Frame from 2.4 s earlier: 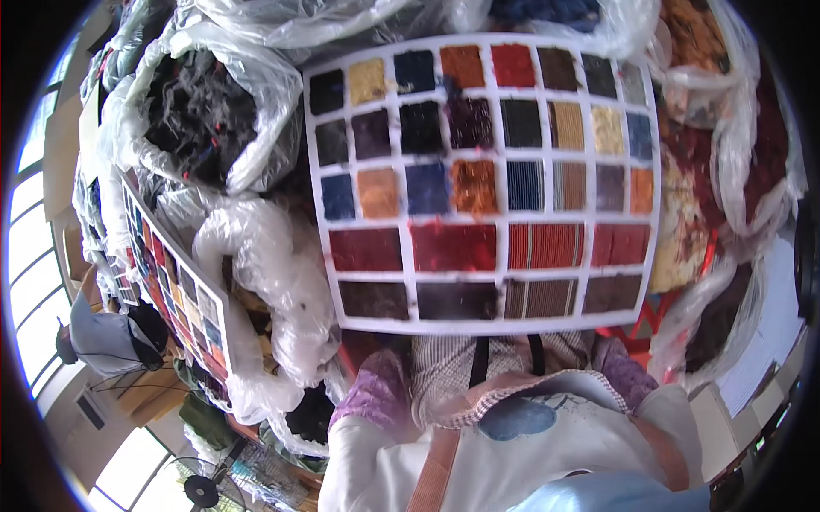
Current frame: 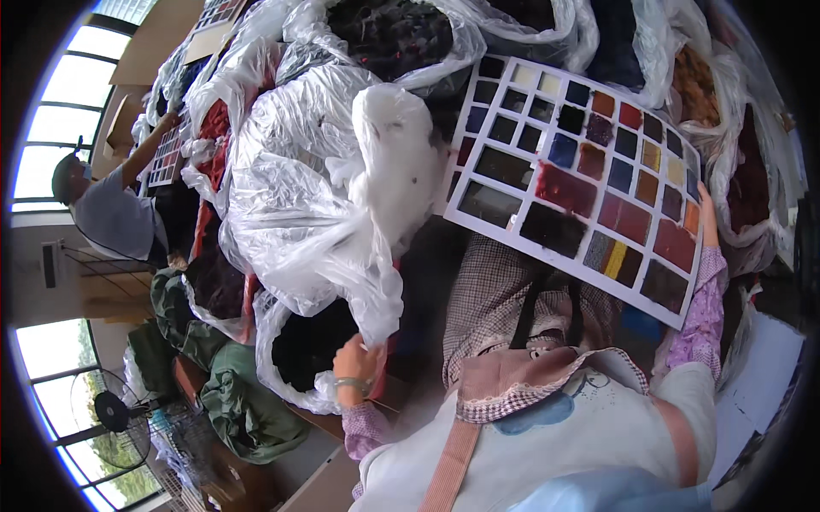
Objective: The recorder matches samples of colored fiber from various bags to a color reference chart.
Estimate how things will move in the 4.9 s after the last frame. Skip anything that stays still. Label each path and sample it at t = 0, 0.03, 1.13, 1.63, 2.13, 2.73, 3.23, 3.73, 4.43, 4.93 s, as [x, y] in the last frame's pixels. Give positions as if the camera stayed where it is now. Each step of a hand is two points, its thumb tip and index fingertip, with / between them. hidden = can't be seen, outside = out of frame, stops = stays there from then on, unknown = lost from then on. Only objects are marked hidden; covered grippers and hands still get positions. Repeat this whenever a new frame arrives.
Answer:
white swatch card with yellow-striped sample: [587, 179] [589, 177] [569, 147] stops
clear plastic bag of tan swatches: [327, 198] [332, 196] [331, 194] [311, 195] [333, 184] [331, 184] [338, 163] [326, 186] [312, 171] [303, 170]
left hand: [381, 342]/[372, 332] [372, 329]/[364, 324] [257, 217]/[209, 212] [255, 175]/[268, 170] [264, 179]/[261, 170] [294, 162]/[283, 144] [284, 137]/[275, 122] [389, 241]/[390, 217] [359, 224]/[365, 205] [303, 308]/[300, 305]
right hand: [694, 177]/[683, 171] [695, 170]/[685, 165] [290, 154]/[292, 149] [273, 166]/[250, 134] [283, 121]/[291, 124] [383, 183]/[348, 166] [406, 148]/[384, 152] [414, 196]/[403, 190] [369, 188]/[364, 180] [328, 120]/[325, 119]

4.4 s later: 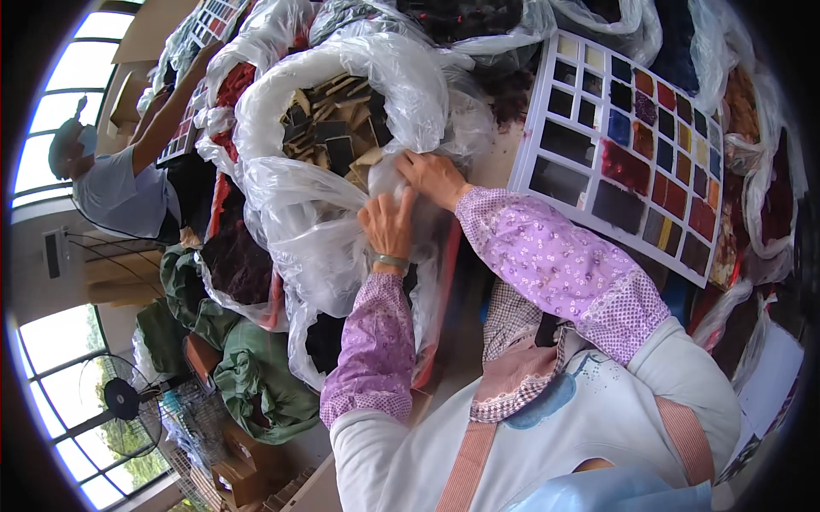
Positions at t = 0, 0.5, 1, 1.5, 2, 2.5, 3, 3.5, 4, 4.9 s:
small tan fabric swatch: hidden [351, 84] [568, 40] [569, 60] [574, 57] [579, 52] stops
small black fabric swatch: hidden hidden hidden hidden [378, 320] [528, 72] [556, 44] [552, 50] [562, 38] [562, 38]
left hand: [400, 211]/[408, 192] [340, 304]/[336, 302] [387, 329]/[386, 320] [367, 324]/[361, 320] [360, 328]/[352, 324] [496, 96]/[480, 77] [533, 90]/[523, 55] [532, 84]/[538, 57] [457, 14]/[462, 7] outside
right hand: [409, 173]/[403, 164] [364, 98]/[360, 96] [568, 35]/[562, 27] [568, 55]/[567, 47] [575, 54]/[568, 37] [527, 85]/[510, 69] [551, 37]/[549, 35] [546, 61]/[542, 51] [563, 46]/[560, 42] outside

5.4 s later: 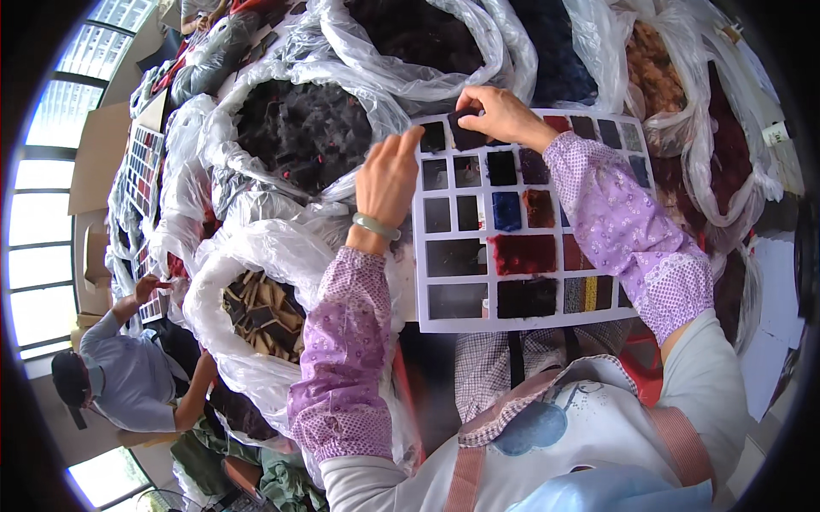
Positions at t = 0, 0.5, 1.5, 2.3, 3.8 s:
small charcoal fabric swatch: [316, 141] [427, 167] [442, 157] stops
small dark purple fabric swatch: [466, 129] [459, 166] [474, 154] stops
small blue fabric swatch: hidden hidden hidden outside [445, 197]
small orange fabric swatch: hidden hidden hidden [658, 93] [474, 196]
left hand: [405, 156]/[412, 132] [427, 187]/[434, 168] [463, 65]/[474, 62] outside [432, 210]/[444, 191]
right hand: [458, 120]/[461, 108] [456, 166]/[456, 147] [643, 79]/[650, 65] [671, 97]/[669, 84] [473, 210]/[472, 200]

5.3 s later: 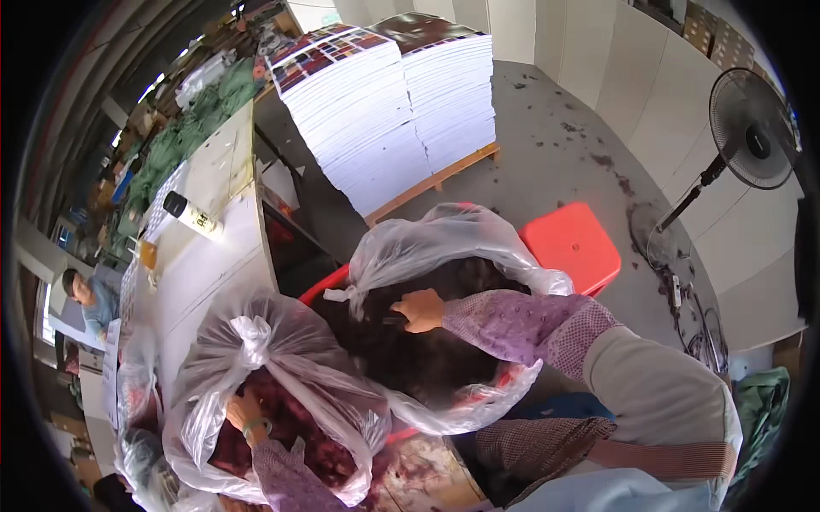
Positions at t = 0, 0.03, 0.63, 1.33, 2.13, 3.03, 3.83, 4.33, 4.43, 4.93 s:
burgundy rectangular fabric swatch: hidden hidden hidden hidden hidden [308, 505] outside outside outside outside
dark brown rectangular fabric swatch: [395, 319] [395, 318] [433, 313] [490, 304] [507, 293] [313, 456] outside outside stops
left hand: [251, 386]/[235, 383] [246, 389]/[233, 386] [250, 397]/[242, 396] [295, 458]/[293, 450] [307, 447]/[304, 439] [328, 488]/[324, 477] outside outside outside outside
right hand: [413, 323]/[398, 306] [410, 323]/[399, 309] [440, 324]/[432, 311] [479, 277]/[486, 269] [502, 277]/[508, 269] [316, 427]/[318, 416] outside outside stops

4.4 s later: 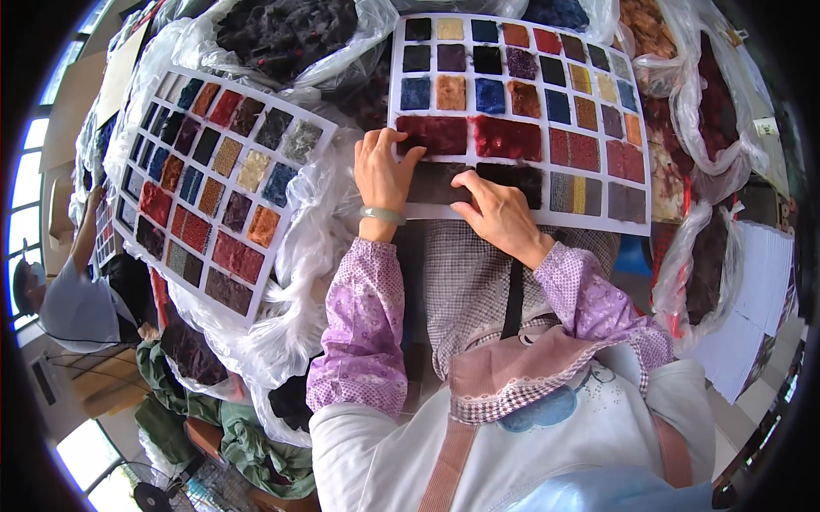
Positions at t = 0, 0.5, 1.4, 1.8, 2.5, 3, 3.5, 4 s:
burgundy rectangular fabric swatch: [432, 134] [437, 118] stops
dark brown rectangular fabric swatch: [438, 183] [434, 178] [439, 169] stops
left hand: [416, 150]/[400, 136] [418, 168]/[402, 133] [444, 174]/[431, 127] [448, 130]/[439, 84] [449, 126]/[438, 81] [427, 45]/[403, 21] [402, 189]/[358, 133] [387, 200]/[356, 148]
right hand: [457, 205]/[460, 184] [449, 200]/[452, 184] [452, 176]/[447, 138] [490, 190]/[493, 137] [516, 203]/[522, 158] [569, 201]/[586, 163] [599, 226]/[638, 189] [608, 206]/[638, 173]

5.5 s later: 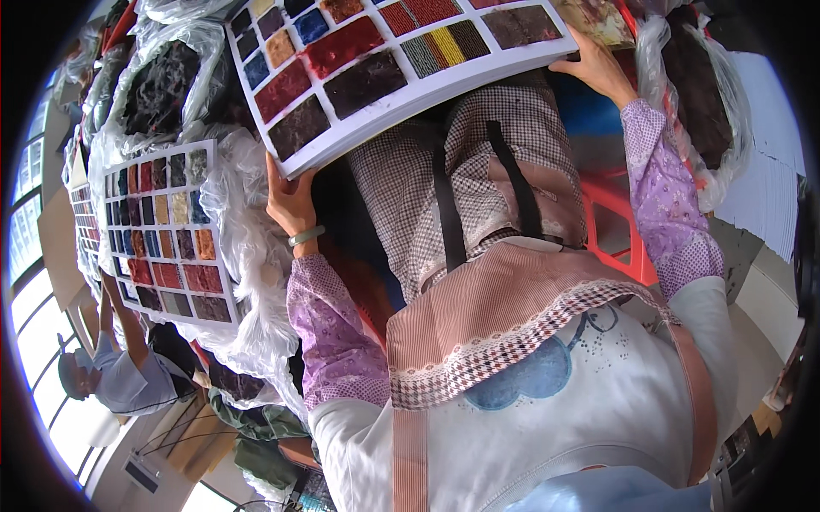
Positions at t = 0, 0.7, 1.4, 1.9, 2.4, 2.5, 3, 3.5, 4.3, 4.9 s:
white swatch card with yellow-striped sample: [378, 28] [377, 26] [405, 21] [405, 21] hidden hidden hidden hidden hidden hidden
white swatch card with gray-brown striped sample: [164, 233] [164, 233] [185, 246] [173, 216] [316, 12] outside [382, 11] outside stops
left hand: [308, 171]/[265, 153] [317, 168]/[262, 152] [228, 322]/[218, 333] [239, 285]/[218, 282] [241, 219]/[216, 206] [252, 195]/[230, 183] [276, 172]/[265, 163] [201, 42]/[191, 35] outside outside
right hand: [552, 61]/[557, 18] [554, 60]/[557, 30] [538, 97]/[526, 83] [203, 202]/[214, 184] outside outside [528, 12]/outside [660, 33]/[664, 27] [695, 125]/[700, 121] [727, 146]/[739, 153]

